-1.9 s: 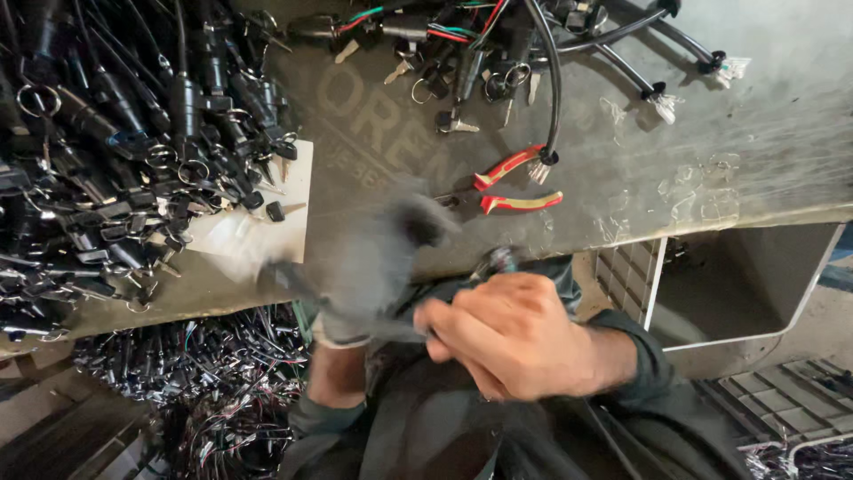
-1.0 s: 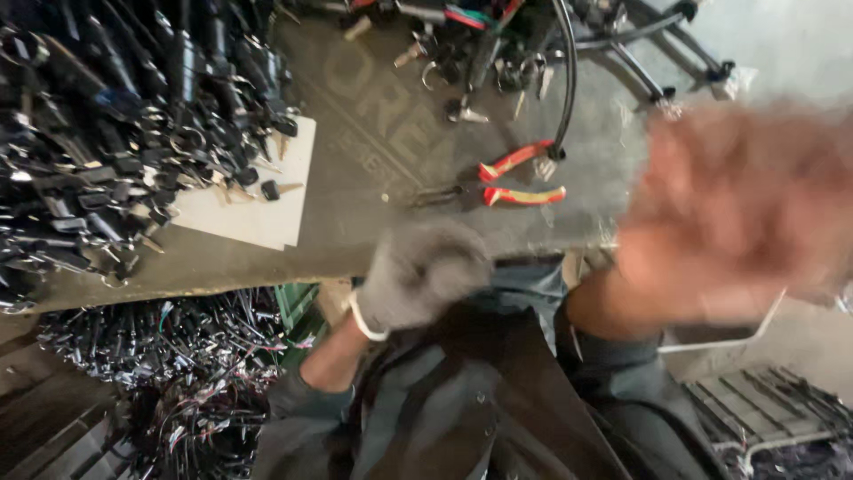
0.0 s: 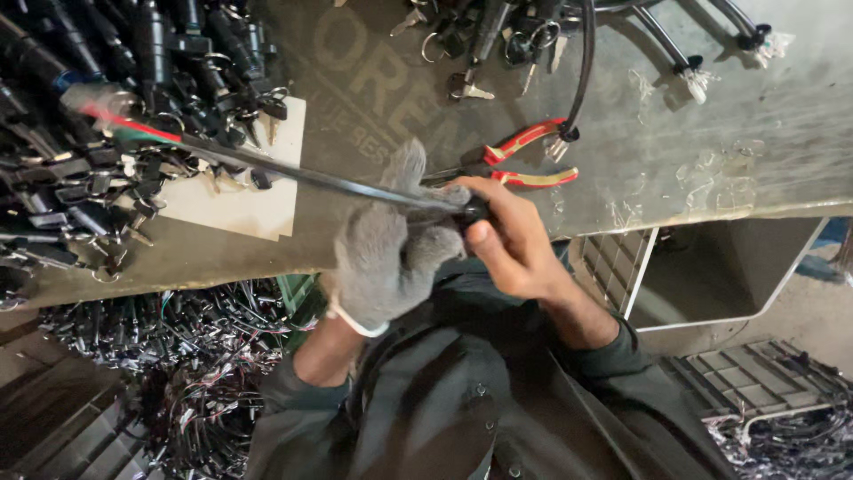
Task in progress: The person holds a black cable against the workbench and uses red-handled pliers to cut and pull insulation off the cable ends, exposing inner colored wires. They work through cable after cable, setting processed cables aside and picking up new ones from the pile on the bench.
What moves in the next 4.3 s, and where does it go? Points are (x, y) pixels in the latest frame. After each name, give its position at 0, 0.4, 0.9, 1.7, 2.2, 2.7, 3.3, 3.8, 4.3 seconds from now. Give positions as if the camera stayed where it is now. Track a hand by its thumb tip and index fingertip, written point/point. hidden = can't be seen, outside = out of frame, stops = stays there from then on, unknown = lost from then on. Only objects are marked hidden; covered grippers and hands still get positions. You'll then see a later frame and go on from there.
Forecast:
red and yellow handled pliers: (507, 164) (507, 164) (507, 164) (493, 211) (483, 208) (488, 218) (474, 223) (467, 180) (497, 143)
black ignition switch cable with keys: (333, 184) (347, 170) (377, 128) (501, 160) (488, 142) (500, 138) (562, 176) (382, 201) hidden
black ignition switch cable with keys: (589, 43) (589, 43) (589, 43) (589, 43) (589, 43) (589, 43) (589, 43) (589, 43) outside
left hand: (460, 233)/(433, 173) (470, 247)/(473, 192) (456, 226)/(467, 200) (416, 255)/(431, 192) (460, 269)/(426, 186) (435, 230)/(413, 190) (454, 295)/(467, 211) (400, 227)/(362, 166) (334, 165)/(254, 89)
right hand: (467, 226)/(454, 196) (466, 228)/(446, 215) (461, 231)/(461, 185) (466, 222)/(477, 194) (459, 211)/(479, 183) (471, 217)/(493, 197) (427, 228)/(465, 206) (450, 199)/(473, 153) (552, 13)/(529, 12)

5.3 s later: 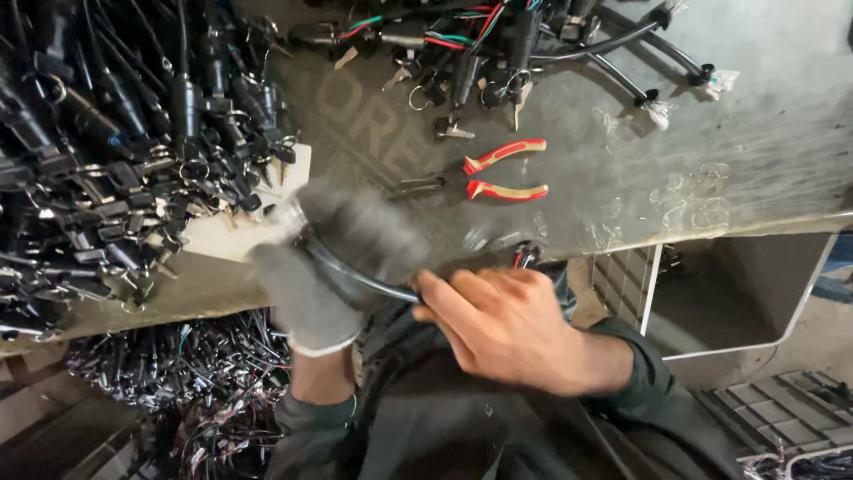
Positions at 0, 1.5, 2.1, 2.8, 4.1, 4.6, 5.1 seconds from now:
red and yellow handled pliers: (481, 176) (481, 176) (481, 176) (481, 176) (486, 177) (482, 233) (473, 244)
black ignition switch cable with keys: (407, 293) (346, 262) (375, 216) (362, 184) (432, 146) (508, 185) (512, 189)
left hand: (337, 231)/(371, 209) (445, 261)/(410, 227) (446, 254)/(427, 219) (458, 254)/(459, 202) (411, 233)/(425, 209) (417, 268)/(418, 218) (425, 271)/(425, 217)
right hand: (425, 322)/(427, 297) (457, 251)/(448, 214) (451, 250)/(448, 213) (456, 247)/(442, 245) (470, 205)/(505, 159) (460, 230)/(471, 204) (429, 236)/(469, 221)

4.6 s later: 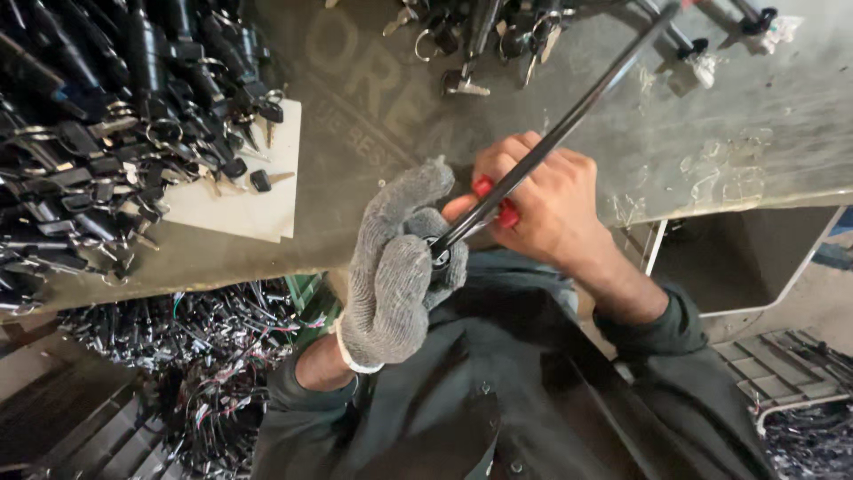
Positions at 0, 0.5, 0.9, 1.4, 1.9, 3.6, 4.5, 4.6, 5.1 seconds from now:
red and yellow handled pliers: (494, 204) (485, 217) (489, 206) (493, 219) (485, 234) (513, 142) stops
black ignition switch cable with keys: (536, 156) (538, 160) (504, 141) (517, 143) (520, 134) hidden hidden hidden hidden
black ignition switch cable with keys: hidden hidden hidden hidden hidden outside (408, 284) (413, 367) (403, 230)
left hand: (426, 247)/(427, 189) (434, 249)/(433, 187) (464, 275)/(434, 184) (464, 251)/(424, 188) (435, 232)/(434, 192) (383, 126)/(318, 52) (411, 203)/(431, 188) (425, 216)/(443, 190) (379, 236)/(416, 189)
right hand: (469, 200)/(483, 171) (437, 207)/(482, 191) (449, 198)/(481, 183) (448, 199)/(485, 195) (471, 234)/(482, 200) outside/(551, 3) (370, 361)/(351, 370) (408, 398)/(399, 364) (445, 267)/(470, 230)

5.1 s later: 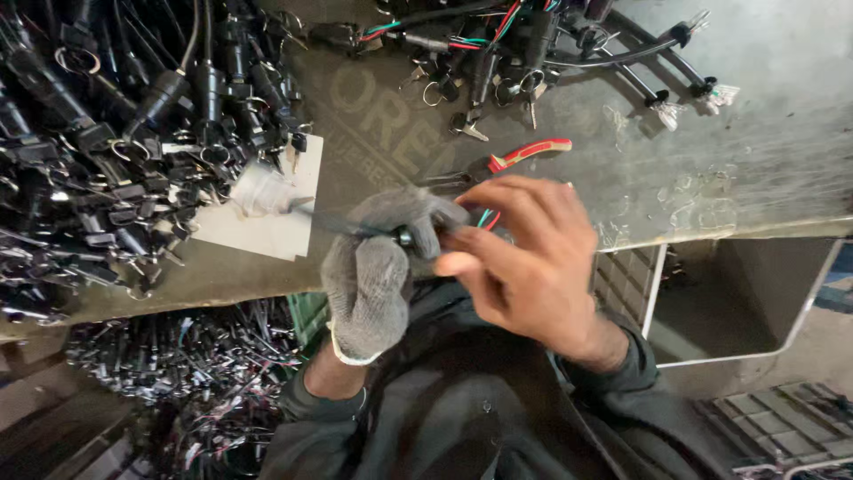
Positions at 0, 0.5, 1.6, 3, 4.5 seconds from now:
red and yellow handled pliers: (504, 163) (504, 163) (504, 163) (504, 163) (501, 223)
black ignition switch cable with keys: (407, 237) (597, 326) (334, 235) (354, 168) (498, 134)
left hand: (385, 239)/(418, 205) (576, 357)/(583, 337) (457, 249)/(425, 190) (454, 248)/(458, 211) (421, 234)/(441, 195)
right hand: (442, 270)/(464, 239) (779, 277)/(732, 343) (475, 236)/(458, 206) (459, 241)/(449, 243) (494, 219)/(493, 196)

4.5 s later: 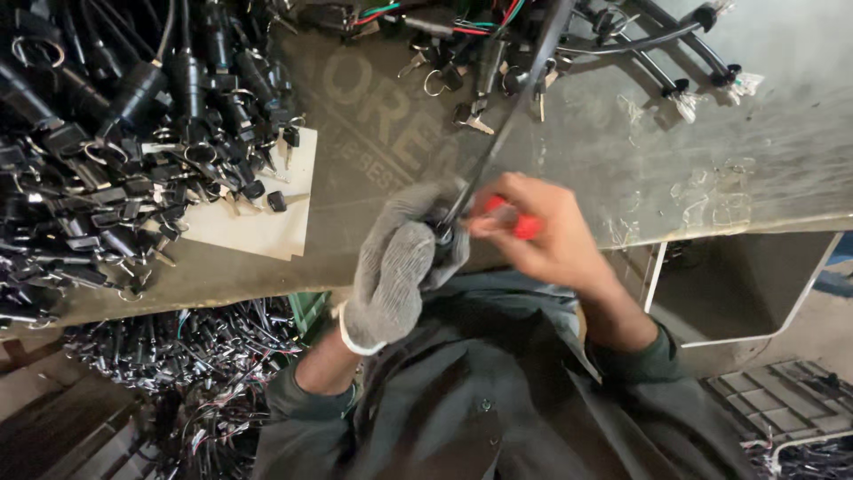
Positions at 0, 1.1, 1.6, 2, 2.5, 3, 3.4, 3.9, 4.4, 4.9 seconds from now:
red and yellow handled pliers: (507, 220) (494, 235) (499, 246) (495, 253) (493, 255) (474, 194) (503, 189) stops
black ignition switch cable with keys: (507, 131) (517, 158) (532, 162) (529, 167) (535, 196) hidden hidden hidden hidden hidden
left hand: (424, 239)/(445, 195) (474, 265)/(433, 205) (456, 258)/(435, 223) (468, 296)/(452, 227) (461, 297)/(458, 224) unknown
right hand: (499, 216)/(498, 191) (461, 223)/(487, 206) (491, 239)/(503, 222) (456, 238)/(483, 225) (465, 259)/(475, 230) (444, 184)/(468, 134) (351, 328)/(349, 305) (358, 247)/(370, 230) (339, 397)/(351, 366) (421, 194)/(401, 170)

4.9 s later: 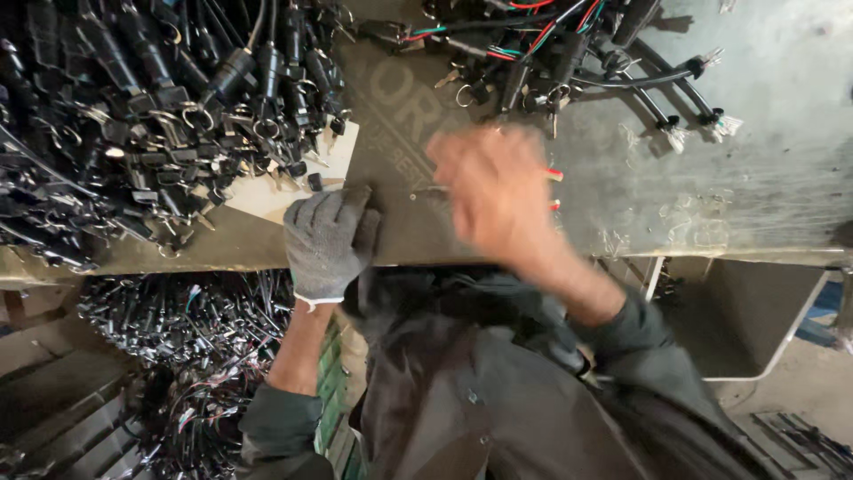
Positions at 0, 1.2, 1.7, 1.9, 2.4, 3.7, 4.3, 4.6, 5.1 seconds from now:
black ignition switch cable with keys: hidden (375, 172) (449, 224) (436, 236) (549, 231) (348, 135) (340, 192) (439, 108) (432, 113)
left hand: (375, 210)/(364, 187) (382, 212)/(405, 194) (466, 232)/(483, 210) (388, 183)/(420, 169) (510, 255)/(528, 224) (451, 192)/(442, 164) (472, 205)/(440, 130) (478, 193)/(467, 148) (481, 221)/(498, 187)
right hand: (445, 187)/(432, 162) (515, 134)/(526, 85) (459, 259)/(442, 272) (450, 257)/(468, 255) (603, 201)/(532, 217) (460, 226)/(473, 166) (490, 204)/(473, 158) (488, 198)/(486, 181) (484, 223)/(477, 220)

